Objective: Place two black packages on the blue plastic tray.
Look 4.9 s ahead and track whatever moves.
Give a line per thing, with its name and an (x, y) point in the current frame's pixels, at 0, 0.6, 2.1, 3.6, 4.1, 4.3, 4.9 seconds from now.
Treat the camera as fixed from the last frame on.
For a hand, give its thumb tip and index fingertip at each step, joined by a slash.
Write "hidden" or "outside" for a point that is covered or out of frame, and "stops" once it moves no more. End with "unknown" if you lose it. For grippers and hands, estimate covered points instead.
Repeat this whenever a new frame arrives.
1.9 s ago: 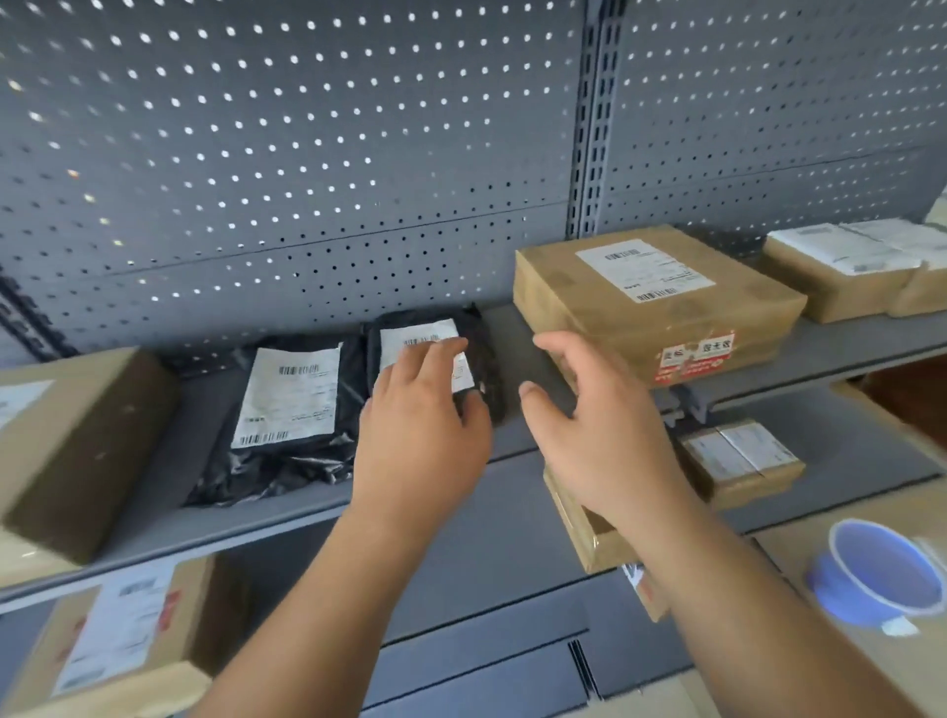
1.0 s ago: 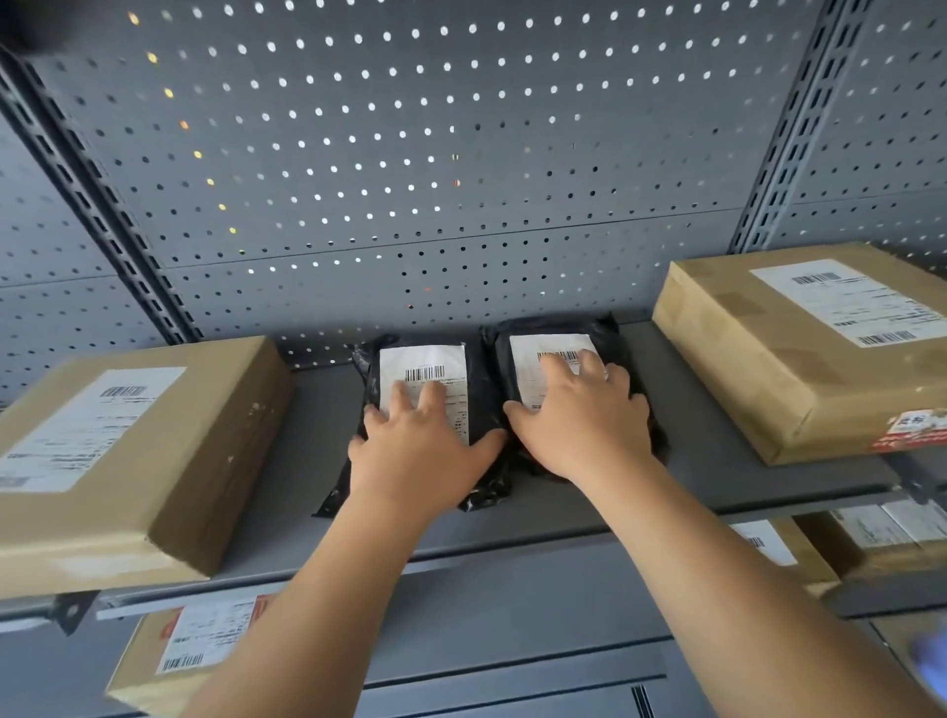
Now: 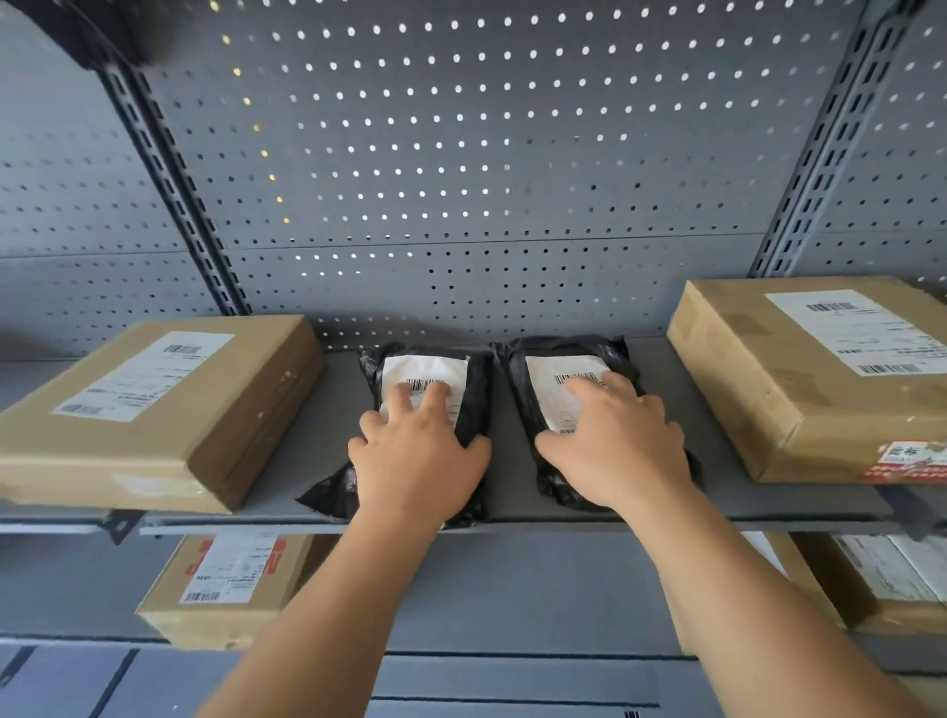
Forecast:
black plastic package with white label: (419, 429) (268, 520) hidden hidden outside outside outside
black plastic package with white label: (589, 419) (496, 413) outside outside outside outside outside
left hand: (480, 437)/(443, 390) (367, 496)/(288, 431) unknown
right hand: (550, 438)/(570, 413) (462, 453)/(465, 363) outside outside outside outside outside

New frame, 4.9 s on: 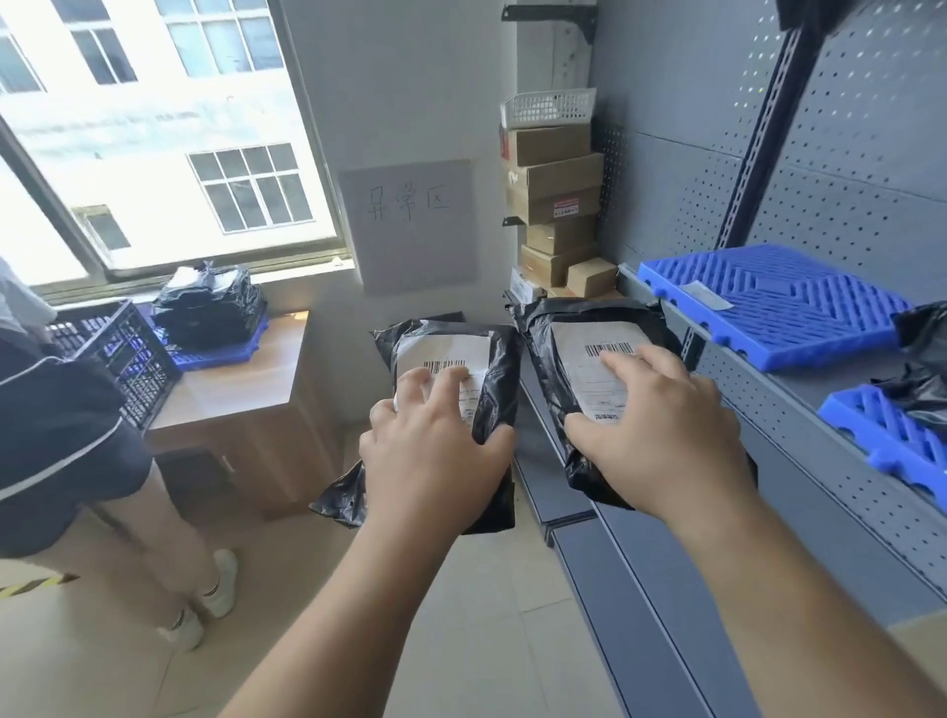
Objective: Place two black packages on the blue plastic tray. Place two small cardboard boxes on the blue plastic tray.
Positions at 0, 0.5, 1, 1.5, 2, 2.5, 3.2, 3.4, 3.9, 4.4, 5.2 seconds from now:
black plastic package with white label: (444, 420) (600, 320) (824, 264) outside outside outside outside outside hidden hidden hidden
black plastic package with white label: (614, 397) (784, 329) outside outside outside outside outside outside outside hidden hidden
left hand: (499, 426)/(464, 372) (667, 314)/(639, 267) (891, 264)/(883, 211) outside outside outside outside outside unknown
right hand: (573, 412)/(602, 348) (743, 314)/(797, 258) outside outside outside outside outside unknown

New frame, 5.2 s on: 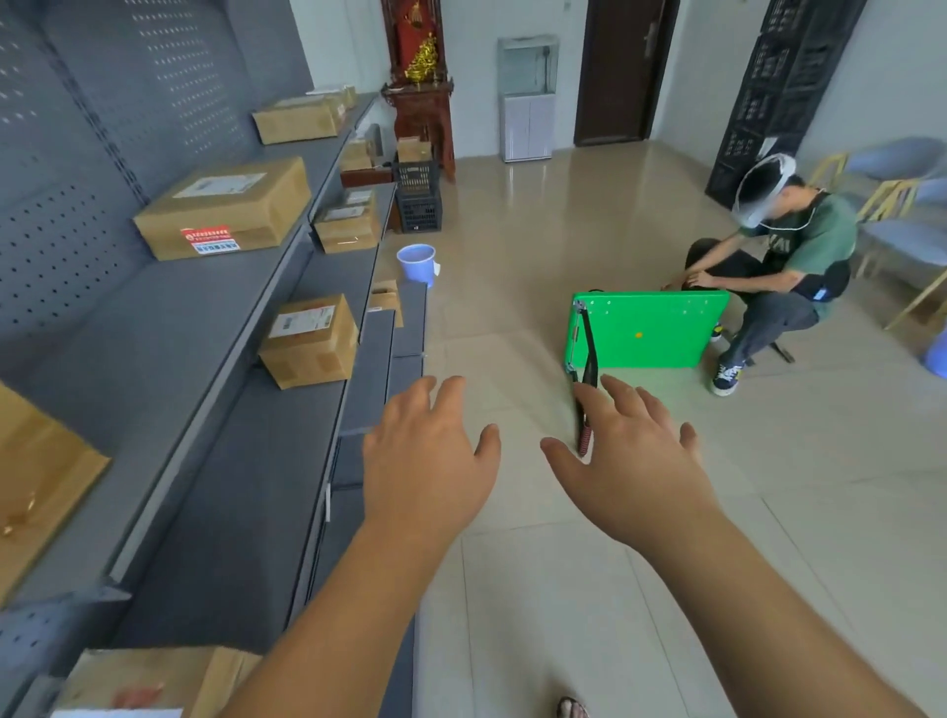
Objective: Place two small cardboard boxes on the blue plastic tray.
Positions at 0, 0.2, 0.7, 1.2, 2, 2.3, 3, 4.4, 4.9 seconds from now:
left hand: (492, 420)/(459, 372) (516, 343)/(485, 306) (484, 236)/(463, 217) (465, 183)/(452, 170) (473, 145)/(461, 137) (462, 133)/(453, 128) (449, 119)/(441, 114) (374, 166)/(360, 171) (373, 182)/(359, 186)
right hand: (545, 433)/(576, 378) (557, 344)/(577, 302) (510, 232)/(523, 209) (482, 182)/(496, 166) (484, 136)/(491, 127) (469, 128)/(478, 119) (458, 117)/(463, 111) (375, 165)/(370, 167) (372, 181)/(365, 181)

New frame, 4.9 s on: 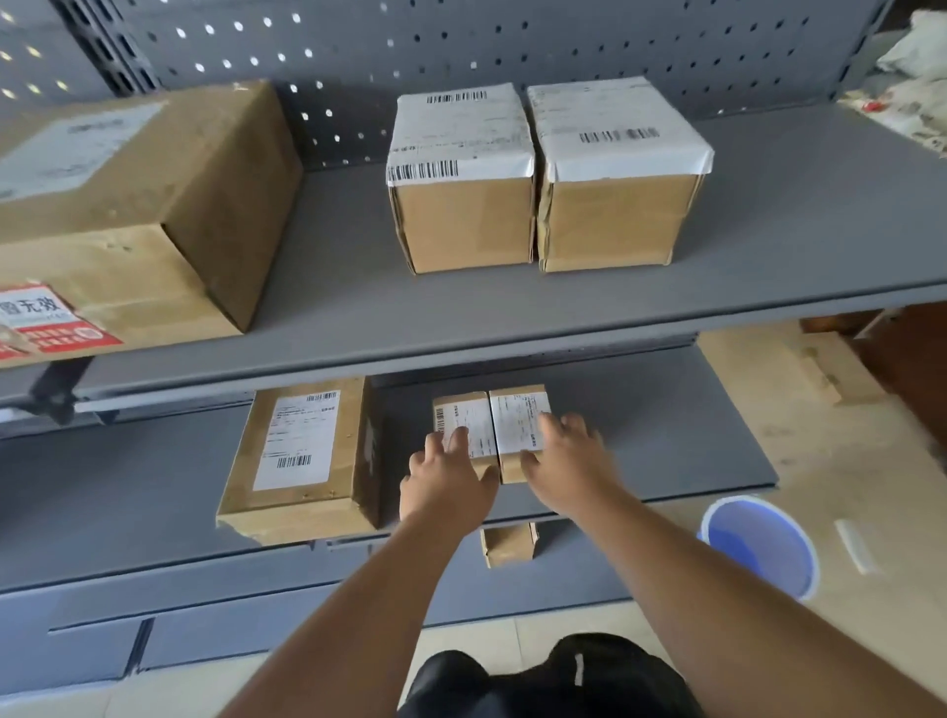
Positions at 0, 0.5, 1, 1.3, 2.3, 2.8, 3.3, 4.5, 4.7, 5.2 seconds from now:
small cardboard box with white label: (466, 432) (464, 433) (452, 449) (448, 471) (327, 588) outside outside hidden hidden hidden
small cardboard box with white label: (522, 426) (521, 426) (530, 437) (542, 455) (451, 498) outside outside outside hidden hidden
left hand: (496, 463)/(463, 426) (504, 448)/(478, 424) (488, 486)/(460, 441) (481, 508)/(454, 457) (405, 628)/(326, 571) outside unknown
right hand: (524, 452)/(542, 423) (515, 439)/(514, 411) (502, 472)/(523, 433) (522, 492)/(541, 449) (453, 564)/(446, 487) outside outside unknown

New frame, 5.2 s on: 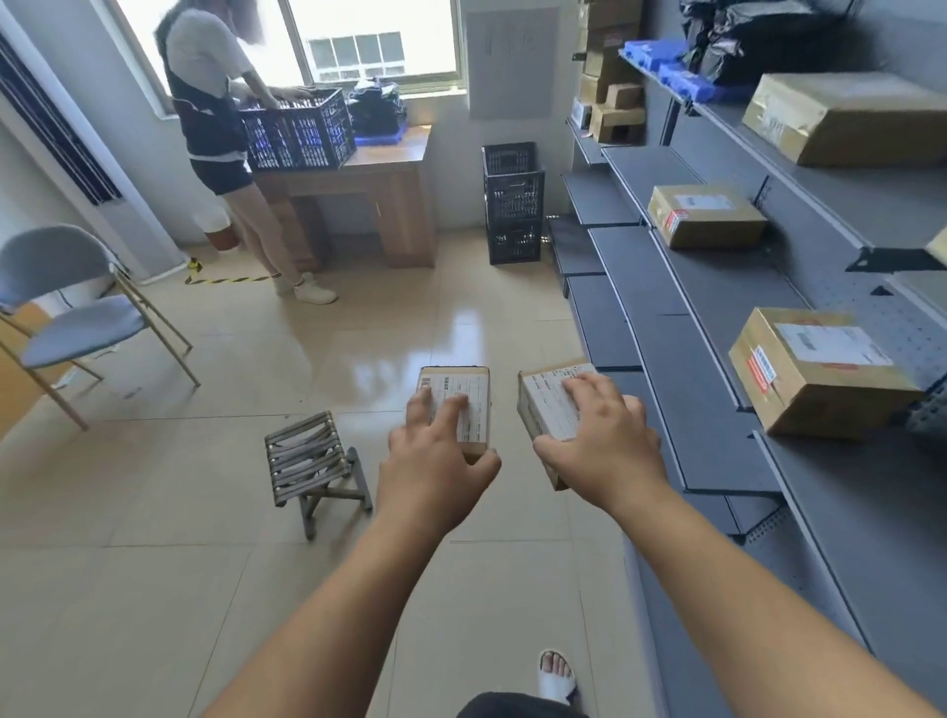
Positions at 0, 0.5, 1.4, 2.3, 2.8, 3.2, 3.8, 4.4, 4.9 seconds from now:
small cardboard box with white label: (453, 409) (468, 256) (470, 141) (481, 89) (496, 64) (519, 43) (564, 15) outside outside
small cardboard box with white label: (559, 409) (540, 260) (522, 152) (522, 102) (532, 87) (555, 61) (604, 32) (666, 24) (707, 35)
left hand: (490, 455)/(462, 396) (495, 278)/(473, 245) (483, 155)/(476, 135) (491, 98)/(486, 86) (503, 76)/(501, 63) (527, 51)/(524, 42) (567, 27)/(571, 16) (620, 9)/outside (662, 8)/outside
right hand: (543, 434)/(567, 377) (529, 259)/(544, 225) (505, 139)/(523, 125) (509, 87)/(522, 79) (518, 69)/(533, 65) (543, 44)/(557, 39) (581, 14)/(601, 7) (633, 3)/outside (673, 10)/(697, 0)

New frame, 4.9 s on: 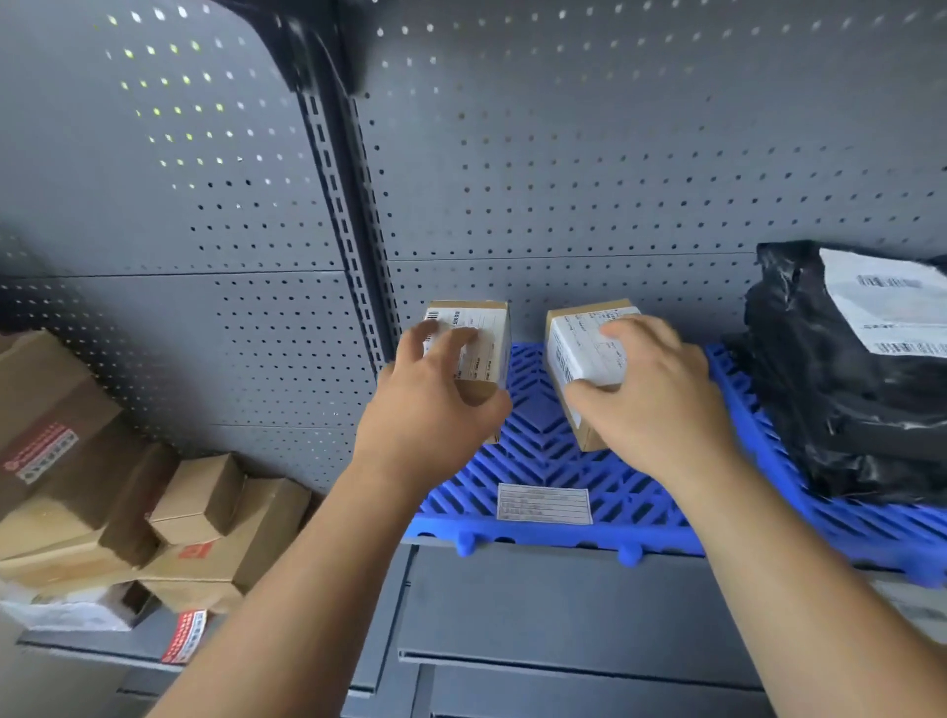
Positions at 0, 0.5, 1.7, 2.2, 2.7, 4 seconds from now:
small cardboard box with white label: (466, 352) (483, 356) (484, 390) hidden hidden hidden
left hand: (500, 388)/(475, 331) (514, 386)/(494, 335) (749, 465)/(713, 360) outside unknown
right hand: (582, 379)/(606, 326) (561, 378)/(584, 339) (729, 482)/(802, 426) outside unknown

